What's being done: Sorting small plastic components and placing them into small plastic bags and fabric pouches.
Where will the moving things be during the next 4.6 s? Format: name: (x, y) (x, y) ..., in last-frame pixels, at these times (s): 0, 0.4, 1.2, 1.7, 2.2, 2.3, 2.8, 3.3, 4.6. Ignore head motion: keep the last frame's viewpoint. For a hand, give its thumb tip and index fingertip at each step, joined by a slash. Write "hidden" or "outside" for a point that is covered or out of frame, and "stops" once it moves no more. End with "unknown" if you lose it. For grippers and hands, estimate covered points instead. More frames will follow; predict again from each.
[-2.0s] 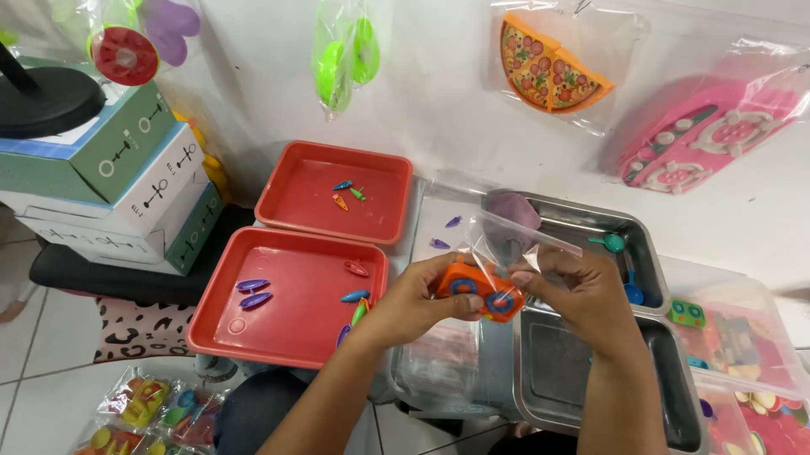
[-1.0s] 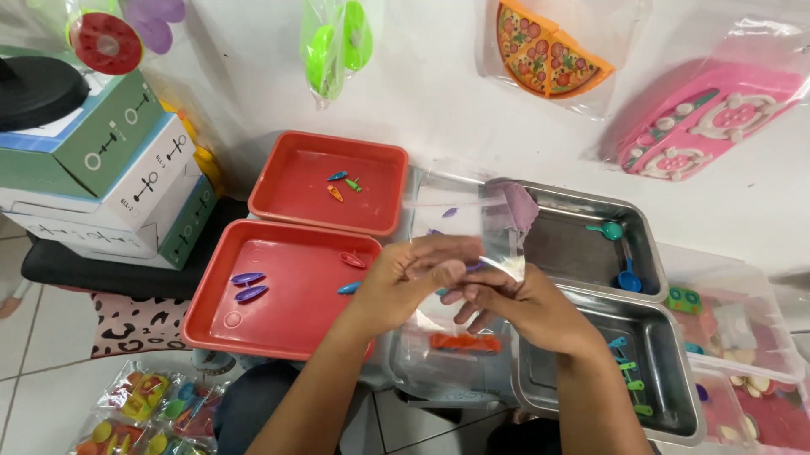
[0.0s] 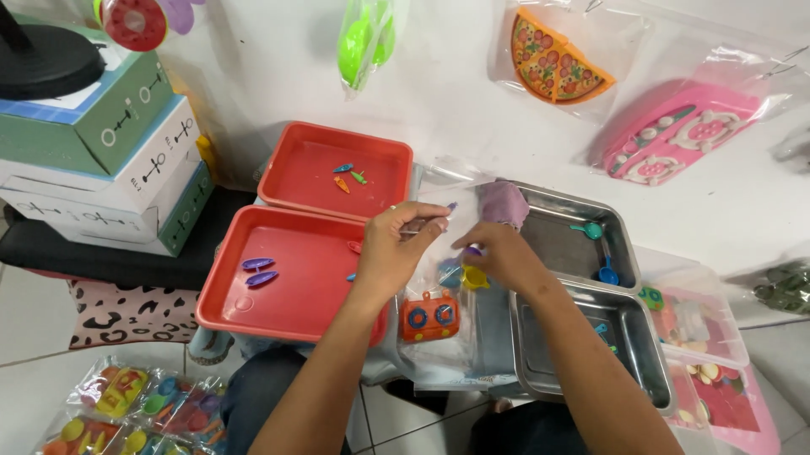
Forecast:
clear plastic bag: (439, 259) (433, 255) (432, 249) (433, 253) (433, 246) (440, 247) (452, 249) (458, 251) (499, 268)
orange toy stove: (429, 317) (426, 315) (424, 312) (426, 309) (422, 310) (424, 308) (439, 306) (439, 303) (473, 308)
blue two-part plastic toy: (449, 272) hidden hidden hidden (491, 227) (484, 238) (476, 246) (500, 244) (523, 257)
left hand: (444, 226)/(448, 209) (439, 221)/(443, 205) (438, 221)/(441, 205) (437, 221)/(442, 205) (437, 215)/(442, 202) (452, 221)/(457, 211) (463, 238)/(467, 224) (468, 246)/(474, 227) (508, 284)/(510, 268)
right hand: (468, 259)/(456, 250) (466, 260)/(450, 249) (453, 218)/(451, 210) (457, 268)/(461, 259) (493, 247)/(492, 225) (490, 253)/(483, 239) (479, 276)/(483, 247) (507, 267)/(511, 240) (539, 275)/(544, 255)

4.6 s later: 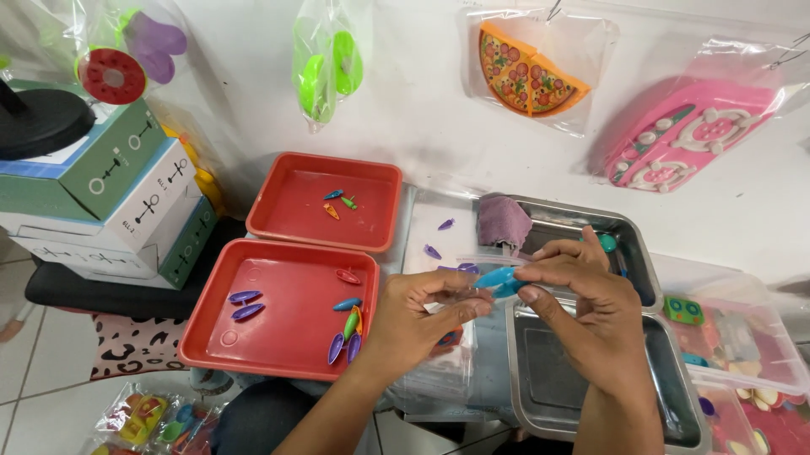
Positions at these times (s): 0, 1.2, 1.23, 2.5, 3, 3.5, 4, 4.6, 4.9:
clear plastic bag: (475, 293) (479, 291) (478, 291) (493, 267) (508, 241) (521, 222) (514, 228) (512, 233) (501, 240)
orange toy stove: (448, 337) (444, 343) (444, 344) (471, 324) (475, 324) (479, 314) (482, 316) (486, 313) (489, 317)
blue two-part plastic toy: (500, 281) (470, 285) (470, 285) (473, 286) (469, 285) (483, 288) (486, 292) (486, 281) (477, 300)
left hand: (484, 311)/(486, 293) (470, 308)/(475, 284) (471, 308)/(475, 284) (474, 316)/(482, 304) (470, 314)/(468, 320) (463, 334)/(474, 308) (468, 331)/(473, 309) (469, 324)/(476, 302) (474, 335)/(480, 302)
right hand: (518, 299)/(520, 277) (488, 317)/(488, 281) (490, 312)/(490, 281) (490, 289)/(493, 259) (485, 285)/(484, 273) (496, 279)/(497, 274) (503, 296)/(503, 292) (504, 278)/(509, 257) (498, 284)/(499, 273)

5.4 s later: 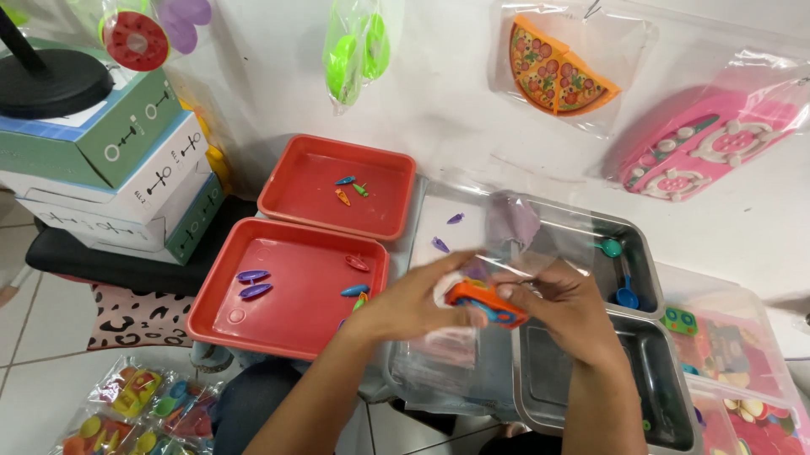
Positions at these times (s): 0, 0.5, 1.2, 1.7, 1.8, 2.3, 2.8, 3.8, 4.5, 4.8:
clear plastic bag: (506, 246) (445, 248) (440, 255) (467, 256) (466, 258) (457, 258) (461, 260) (505, 243) (532, 243) (538, 234)
orange toy stove: (486, 302) (417, 314) (411, 325) (428, 312) (429, 318) (430, 318) (445, 322) (470, 331) (478, 302) (478, 303)
blue two-part plastic toy: (483, 310) (418, 316) (413, 334) hidden hidden hidden hidden (450, 326) (471, 305) (471, 307)
small purple plastic piece: (440, 244) hidden hidden (600, 256) (546, 260) (502, 261) (488, 266) (489, 301) (501, 305) (503, 308)
left hand: (483, 326)/(480, 257) (451, 253)/(451, 234) (453, 254)/(455, 241) (471, 278)/(475, 258) (476, 283)/(481, 263) (472, 281)/(476, 265) (468, 281)/(477, 259) (478, 308)/(486, 283) (483, 324)/(489, 291) (485, 325)/(490, 287)
right hand: (502, 297)/(501, 282) (503, 268)/(495, 254) (450, 265)/(448, 248) (625, 262)/(620, 247) (566, 268)/(567, 245) (517, 261)/(511, 244) (519, 275)/(546, 184) (497, 296)/(501, 250) (508, 300)/(513, 283) (527, 283)/(528, 273)

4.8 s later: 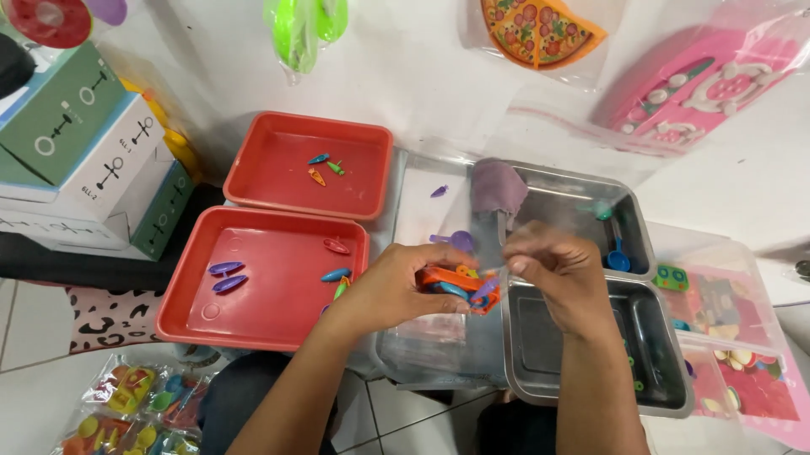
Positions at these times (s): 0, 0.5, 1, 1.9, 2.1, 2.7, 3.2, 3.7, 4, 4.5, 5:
clear plastic bag: (519, 209) (450, 244) (435, 247) (436, 233) (443, 232) (443, 231) (459, 254) (545, 246) (531, 214) (570, 198) (552, 202)
orange toy stove: (458, 286) (444, 308) (418, 325) (399, 296) (403, 301) (405, 300) (414, 307) (479, 302) (475, 282) (464, 270) (475, 275)
blue two-part plastic toy: (451, 291) (435, 318) (411, 328) (397, 307) (401, 312) (396, 314) (405, 318) (445, 306) (468, 299) (468, 278) (473, 279)
small purple plastic piece: (483, 291) (463, 314) (436, 327) hidden hidden hidden hidden hidden hidden hidden hidden
small purple plastic piece: (439, 191) (439, 191) (439, 191) (576, 165) (547, 224) (475, 223) (480, 256) (485, 307) (488, 278) hidden hidden
left hand: (465, 310)/(469, 268) (452, 287)/(461, 235) (436, 237)/(443, 226) (431, 242)/(435, 223) (437, 249)/(440, 231) (434, 254)/(440, 241) (447, 259)/(450, 247) (474, 316)/(479, 292) (479, 294)/(483, 259) (473, 292)/(477, 242) (477, 287)/(480, 251)
right hand: (509, 261)/(510, 250) (477, 292)/(469, 284) (463, 192)/(459, 178) (587, 179)/(601, 147) (578, 242)/(581, 224) (499, 215)/(479, 188) (501, 254)/(498, 233) (589, 245)/(588, 247) (502, 284)/(502, 243) (480, 284)/(481, 253) (487, 273)/(487, 245)

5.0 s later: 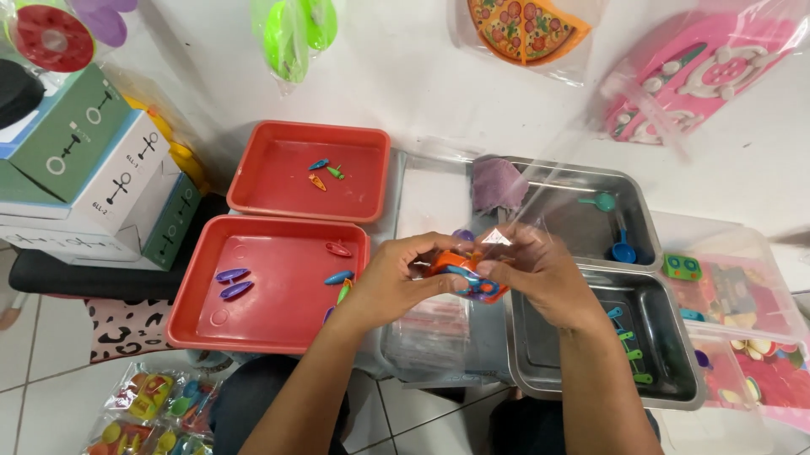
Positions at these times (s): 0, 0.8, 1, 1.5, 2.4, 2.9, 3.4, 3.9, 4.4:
clear plastic bag: (538, 196) (443, 223) (440, 213) (427, 214) (430, 229) (421, 242) (413, 255) (437, 255) (478, 254)
orange toy stove: (466, 273) (436, 288) (423, 283) (414, 273) (405, 297) (395, 325) (389, 332) (418, 301) (442, 298)
blue two-part plastic toy: (463, 277) (424, 293) (413, 289) (403, 286) (393, 317) (387, 336) (381, 342) (408, 324) (432, 308)
yellow toy pot: (464, 265) (464, 265) (464, 265) (462, 274) (475, 193) (436, 212) (415, 239) (449, 240) (465, 246)
left hand: (466, 285)/(469, 248) (430, 233)/(439, 220) (430, 233)/(439, 218) (424, 235)/(431, 217) (430, 252)/(427, 237) (433, 248)/(428, 235) (435, 261)/(434, 220) (445, 289)/(442, 210) (454, 279)/(464, 246)
right hand: (478, 270)/(477, 243) (466, 263)/(447, 259) (516, 227)/(486, 216) (458, 266)/(467, 248) (498, 177)/(507, 179) (458, 202)/(466, 201) (438, 237)/(441, 225) (492, 248)/(492, 237) (500, 255)/(511, 244)

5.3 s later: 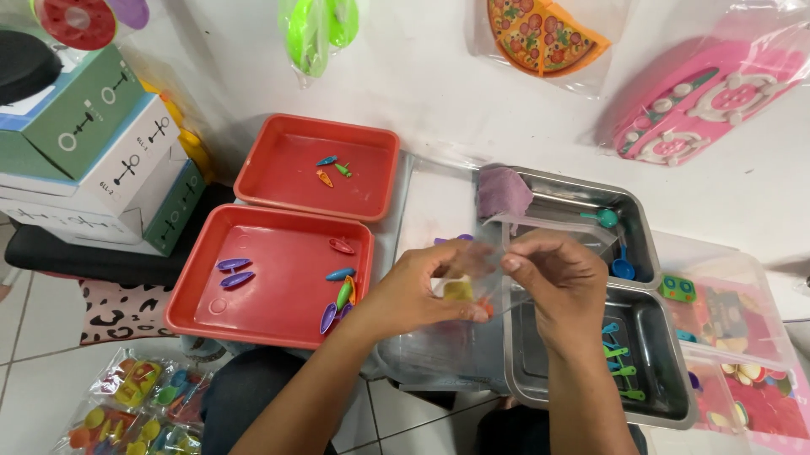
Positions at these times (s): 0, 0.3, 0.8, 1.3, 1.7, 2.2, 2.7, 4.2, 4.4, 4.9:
clear plastic bag: (509, 265) (530, 261) (472, 186) (478, 189) (496, 199) (502, 217) (502, 212) (495, 210) (494, 211) (482, 224)
orange toy stove: (480, 308) (472, 310) (440, 281) (433, 286) (444, 288) (447, 295) (443, 301) (459, 292) (460, 279) (462, 277)
blue two-part plastic toy: hidden hidden (419, 291) (422, 295) (425, 298) (429, 302) (433, 305) (455, 292) (461, 284) (460, 280)
yellow toy pot: (458, 291) (462, 295) (428, 257) (420, 259) (427, 265) (431, 273) (431, 269) (460, 274) (463, 268) (461, 266)
purple toy frying pan: (461, 240) (461, 240) (468, 251) (464, 229) (613, 186) (527, 192) (461, 278) (494, 282) (497, 278) (495, 275)
left hand: (486, 318)/(488, 261) (474, 318)/(478, 286) (443, 283)/(446, 241) (433, 283)/(441, 249) (435, 287)/(447, 254) (437, 292)/(453, 263) (440, 291)/(455, 262) (456, 250)/(433, 200) (453, 248)/(436, 200) (448, 250)/(440, 203)
right hand: (505, 257)/(517, 253) (545, 249)/(555, 250) (467, 254)/(461, 237) (470, 230)/(467, 221) (688, 197)/(743, 184) (547, 176)/(564, 150) (623, 192)/(659, 96) (520, 269)/(539, 233) (524, 268)/(556, 231) (521, 267)/(527, 242)

